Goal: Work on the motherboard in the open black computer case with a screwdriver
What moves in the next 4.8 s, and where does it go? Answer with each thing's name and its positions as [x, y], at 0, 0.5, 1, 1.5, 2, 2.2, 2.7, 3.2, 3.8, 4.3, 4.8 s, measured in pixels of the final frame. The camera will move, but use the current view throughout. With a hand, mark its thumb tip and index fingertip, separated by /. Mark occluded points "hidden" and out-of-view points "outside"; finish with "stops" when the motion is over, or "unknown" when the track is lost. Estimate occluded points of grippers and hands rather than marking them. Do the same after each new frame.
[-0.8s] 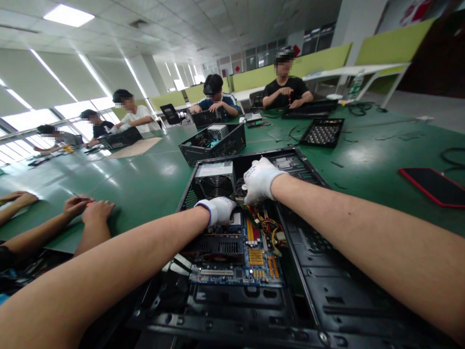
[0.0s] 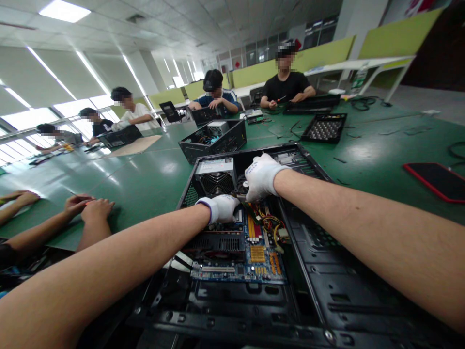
large black computer case with blue motherboard: [260, 235] [260, 235] [260, 235] [260, 235] [260, 235] [260, 235] [260, 235] [254, 243] [224, 242] [135, 231] [96, 199]
black CPU cooler with white label: [246, 185] [245, 185] [246, 184] [246, 185] [245, 185] [246, 185] [242, 191] [233, 205] stops
left hand: [234, 221]/[242, 205] [234, 222]/[242, 206] [235, 221]/[241, 205] [234, 222]/[241, 206] [235, 223]/[239, 207] [236, 223]/[239, 208] [226, 215]/[224, 202] [218, 288]/[216, 286] [177, 300]/[177, 309] unknown
right hand: [247, 201]/[250, 187] [246, 200]/[251, 186] [246, 199]/[253, 184] [246, 201]/[253, 185] [246, 199]/[252, 183] [247, 200]/[253, 183] [244, 206]/[248, 188] [265, 183]/[272, 163] [296, 197]/[292, 195] [182, 187]/[190, 183] [197, 156]/[199, 149]

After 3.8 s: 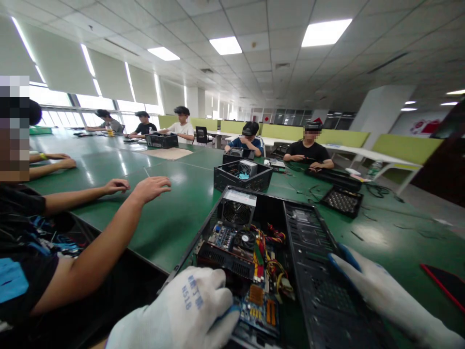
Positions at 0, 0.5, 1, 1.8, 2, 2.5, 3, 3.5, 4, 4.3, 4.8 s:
large black computer case with blue motherboard: [269, 271] [170, 231] [146, 190] stops
black computer case with green motherboard: [243, 177] [243, 177] [241, 180] [255, 239] [268, 262] [281, 284] [277, 282] stops
CPU cooler with turquoise fan: [243, 176] [243, 176] [243, 176] [243, 176] [243, 176] [251, 250] [267, 245] [274, 235] stops
right hand: [330, 256]/[321, 252] [226, 208]/[227, 207] [234, 185]/[236, 180] [296, 278]/[292, 267] [324, 319]/[323, 315] [272, 283]/[274, 264] [281, 271]/[278, 268] [282, 242]/[284, 238] [284, 243]/[285, 240] stops

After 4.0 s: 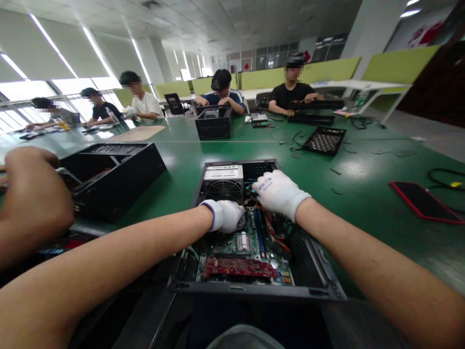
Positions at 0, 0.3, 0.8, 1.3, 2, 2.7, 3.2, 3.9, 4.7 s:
black computer case with green motherboard: [251, 233] [251, 233] [251, 233] [251, 233] [251, 233] [251, 233] [247, 236] [153, 205] [91, 187]
black computer case with dark motherboard: [214, 123] [214, 123] [214, 123] [214, 123] [214, 123] [214, 123] [214, 123] [214, 123] [218, 150]
CPU cooler with turquoise fan: [256, 190] [254, 189] [254, 190] [252, 190] [252, 190] [256, 192] [79, 181] stops
left hand: [233, 227]/[239, 218] [231, 227]/[240, 215] [234, 225]/[238, 215] [237, 222]/[242, 213] [237, 224]/[237, 215] [240, 225]/[240, 209] [233, 262]/[230, 257] [143, 202]/[159, 205] [195, 228]/[197, 229]
right hand: [258, 197]/[260, 194] [260, 197]/[260, 195] [260, 196]/[260, 196] [260, 196]/[261, 196] [260, 196]/[260, 195] [259, 197]/[260, 194] [292, 212]/[292, 191] [183, 182]/[192, 185] [205, 151]/[211, 146]

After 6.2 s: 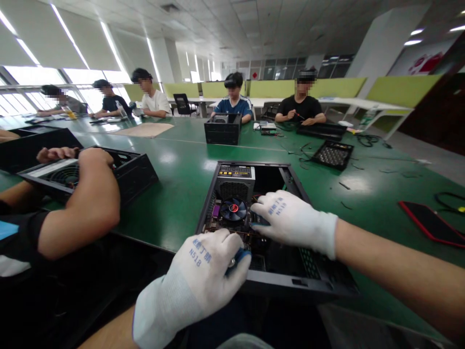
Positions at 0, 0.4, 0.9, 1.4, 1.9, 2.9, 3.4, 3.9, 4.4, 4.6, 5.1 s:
black CPU cooler with round sticker: [234, 210] [233, 209] [249, 200] [263, 195] [264, 195] [264, 195] [263, 195] [263, 194] [263, 193] [262, 195] [252, 205]
left hand: [243, 254]/[235, 260] [242, 253]/[234, 259] [243, 253]/[236, 255] [248, 220]/[244, 212] [234, 222]/[243, 209] [236, 222]/[240, 213] [237, 221]/[244, 213] [237, 219]/[241, 213] [235, 222]/[241, 215] [232, 226]/[240, 215] [243, 209]/[241, 202]
right hand: [254, 227]/[258, 215] [242, 217]/[243, 218] [261, 214]/[257, 208] [266, 203]/[266, 200] [267, 203]/[267, 202] [268, 204]/[266, 202] [267, 204]/[265, 201] [267, 203]/[266, 202] [266, 204]/[265, 202] [264, 203]/[263, 199] [255, 215]/[255, 211]

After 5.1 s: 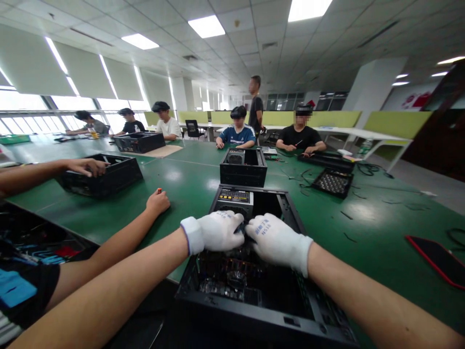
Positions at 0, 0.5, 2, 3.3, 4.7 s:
black computer case with dark motherboard: [260, 267] [255, 264] [116, 196] stops
black computer case with dark motherboard: [243, 167] [243, 167] [241, 173] [268, 263] [274, 267]
black CPU cooler with round sticker: [248, 233] [237, 235] hidden hidden hidden
left hand: [240, 235]/[239, 228] [206, 259]/[203, 261] unknown
right hand: [251, 242]/[252, 238] [315, 257]/[297, 241] [238, 177]/[245, 170] outside/[283, 332] [276, 256]/[270, 251]

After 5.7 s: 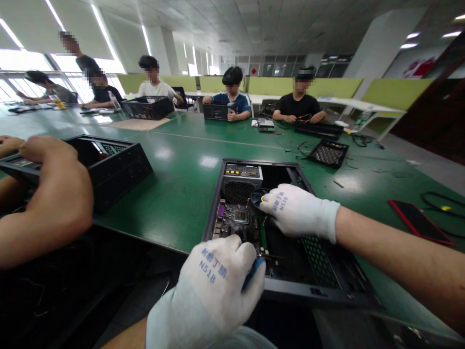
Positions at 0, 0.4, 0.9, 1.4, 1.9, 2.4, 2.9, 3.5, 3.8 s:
black CPU cooler with green logo: [259, 200] [272, 198] [275, 194] [287, 192] [291, 189] stops
left hand: [257, 261]/[248, 271] [257, 260]/[248, 270] [256, 260]/[248, 271] [256, 257]/[253, 258] [246, 221]/[249, 214] [241, 222]/[245, 211] [242, 217]/[245, 209] stops
right hand: [272, 218]/[268, 214] [279, 207]/[277, 205] [271, 204]/[275, 199] [274, 193]/[277, 189] [275, 191]/[277, 186] [273, 192]/[274, 186] [274, 193]/[275, 190] stops

